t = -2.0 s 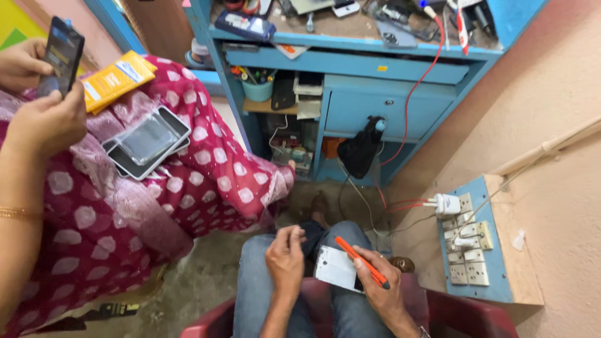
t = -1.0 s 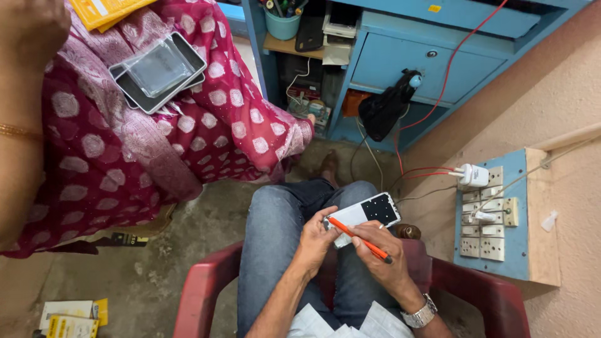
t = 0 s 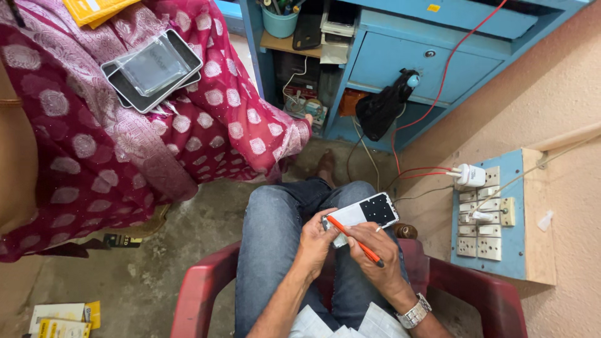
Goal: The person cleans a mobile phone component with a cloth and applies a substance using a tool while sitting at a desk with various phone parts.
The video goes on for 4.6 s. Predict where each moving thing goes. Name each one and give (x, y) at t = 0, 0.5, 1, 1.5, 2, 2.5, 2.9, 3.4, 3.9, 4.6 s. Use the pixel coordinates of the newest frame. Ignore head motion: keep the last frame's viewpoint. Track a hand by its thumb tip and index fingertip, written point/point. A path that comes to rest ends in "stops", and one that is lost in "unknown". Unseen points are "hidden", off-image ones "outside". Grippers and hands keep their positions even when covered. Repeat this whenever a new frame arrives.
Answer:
orange utility knife: (354, 240) (370, 236) (405, 226) (400, 222) (395, 222) (380, 228) (365, 235) (345, 248) (341, 251) (384, 223)
left hand: (340, 226)/(339, 211) (340, 227)/(337, 211) (337, 229)/(335, 212) (332, 225)/(332, 212) (332, 225)/(333, 212) (332, 225)/(333, 213) (332, 225)/(333, 214) (333, 226)/(332, 212) (337, 232)/(317, 201) (336, 233)/(325, 205)
right hand: (350, 238)/(348, 228) (364, 231)/(364, 223) (405, 223)/(405, 209) (395, 218)/(397, 207) (387, 218)/(390, 207) (375, 225)/(376, 216) (361, 234)/(362, 222) (340, 247)/(339, 233) (336, 251)/(334, 238) (377, 219)/(379, 210)

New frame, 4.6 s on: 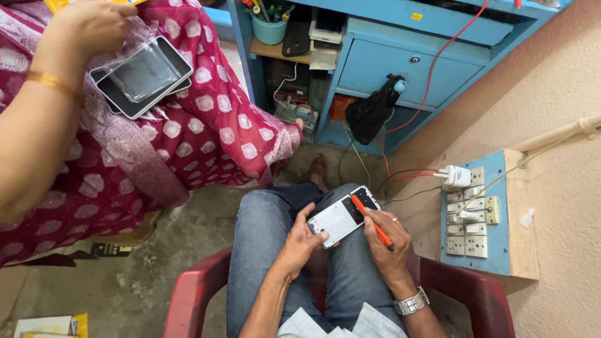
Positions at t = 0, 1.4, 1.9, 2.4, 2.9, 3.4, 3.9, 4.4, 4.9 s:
orange utility knife: (372, 223) (332, 246) (349, 228) (345, 230) (343, 230) (344, 232) (338, 232) (387, 225) (372, 216)
left hand: (326, 235)/(316, 207) (324, 230)/(317, 207) (326, 225)/(330, 219) (324, 224)/(329, 219) (323, 223)/(328, 218) (323, 223)/(328, 218) (324, 223)/(329, 218) (332, 244)/(323, 230) (347, 218)/(341, 211)
right hand: (366, 219)/(367, 210) (329, 245)/(324, 235) (345, 227)/(343, 216) (338, 228)/(336, 219) (337, 229)/(335, 220) (337, 229)/(335, 220) (335, 229)/(334, 221) (384, 221)/(381, 209) (369, 214)/(369, 201)

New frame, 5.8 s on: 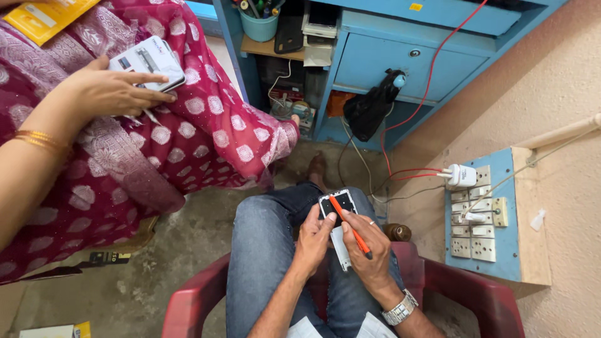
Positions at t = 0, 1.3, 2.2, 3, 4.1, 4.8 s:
white and black phone frame: (342, 228) (341, 226) (337, 240) (340, 229) (340, 229) (344, 236)
right hand: (346, 225)/(346, 212) (335, 228)/(334, 215) (355, 224)/(352, 210) (348, 222)/(347, 210) (341, 225)/(340, 212) (352, 220)/(347, 208)

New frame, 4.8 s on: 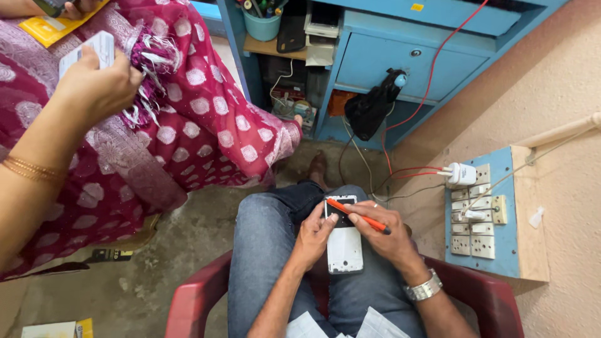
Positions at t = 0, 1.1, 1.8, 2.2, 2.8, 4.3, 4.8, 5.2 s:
white and black phone frame: (344, 235) (288, 205) (282, 199) (291, 186) (282, 179) (238, 167) (264, 171) (266, 167)
orange utility knife: (358, 216) outside outside stops
red and white toothbrush: hidden outside outside outside (296, 172) (328, 220) (279, 167) (275, 171)
left hand: (335, 216)/(336, 202) (189, 33)/(213, 37) outside (260, 152)/(292, 139) (245, 168)/(298, 146) (184, 162)/(243, 124) (214, 165)/(275, 135) (218, 165)/(278, 136)
right hand: (352, 219)/(347, 207) outside outside outside (306, 197)/(297, 174) (339, 229)/(332, 209) (293, 189)/(279, 161) (286, 193)/(274, 171)

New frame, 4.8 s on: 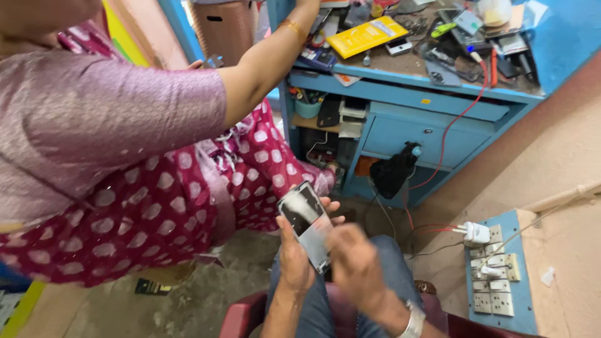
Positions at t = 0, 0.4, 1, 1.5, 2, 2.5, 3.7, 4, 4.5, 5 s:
white and black phone frame: (309, 226) (310, 223) (275, 215) (271, 202) (274, 208) (292, 204) (301, 207) (281, 204) (300, 199) (263, 196)
red and white toothbrush: (321, 223) (319, 226) (346, 259) (341, 253) (340, 241) (324, 227) (323, 196) (339, 245) (292, 214) (353, 225)
left hand: (274, 219)/(318, 198) (276, 219)/(320, 200) (237, 211)/(284, 186) (231, 201)/(272, 171) (233, 203)/(273, 174) (250, 203)/(294, 176) (265, 201)/(304, 178) (248, 200)/(288, 173) (266, 203)/(303, 179) (222, 193)/(270, 167)
right hand: (332, 241)/(323, 219) (327, 244)/(320, 226) (357, 269)/(352, 264) (350, 266)/(341, 244) (346, 269)/(338, 257) (338, 251)/(327, 239) (338, 220)/(330, 197) (349, 258)/(341, 238) (314, 223)/(307, 205) (351, 255)/(347, 243)

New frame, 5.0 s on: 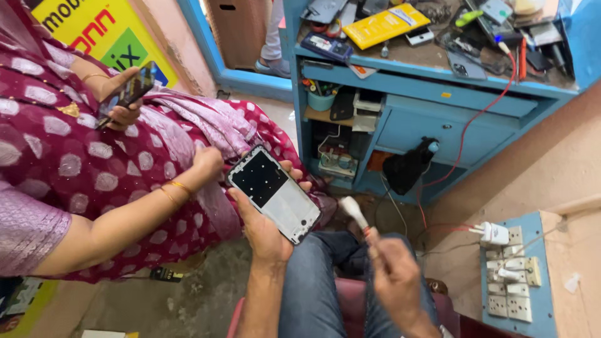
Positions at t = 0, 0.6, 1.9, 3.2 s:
white and black phone frame: (273, 194) (302, 200) hidden (325, 258)
red and white toothbrush: (366, 229) (320, 238) (527, 59) (527, 59)
yellow flat package: (386, 25) (386, 25) outside outside
left hand: (230, 191)/(280, 164) (258, 191)/(304, 163) (226, 94)/(231, 82) (321, 254)/(311, 241)
right hand: (363, 258)/(358, 245) (345, 250)/(335, 229) (378, 52)/(379, 32) outside

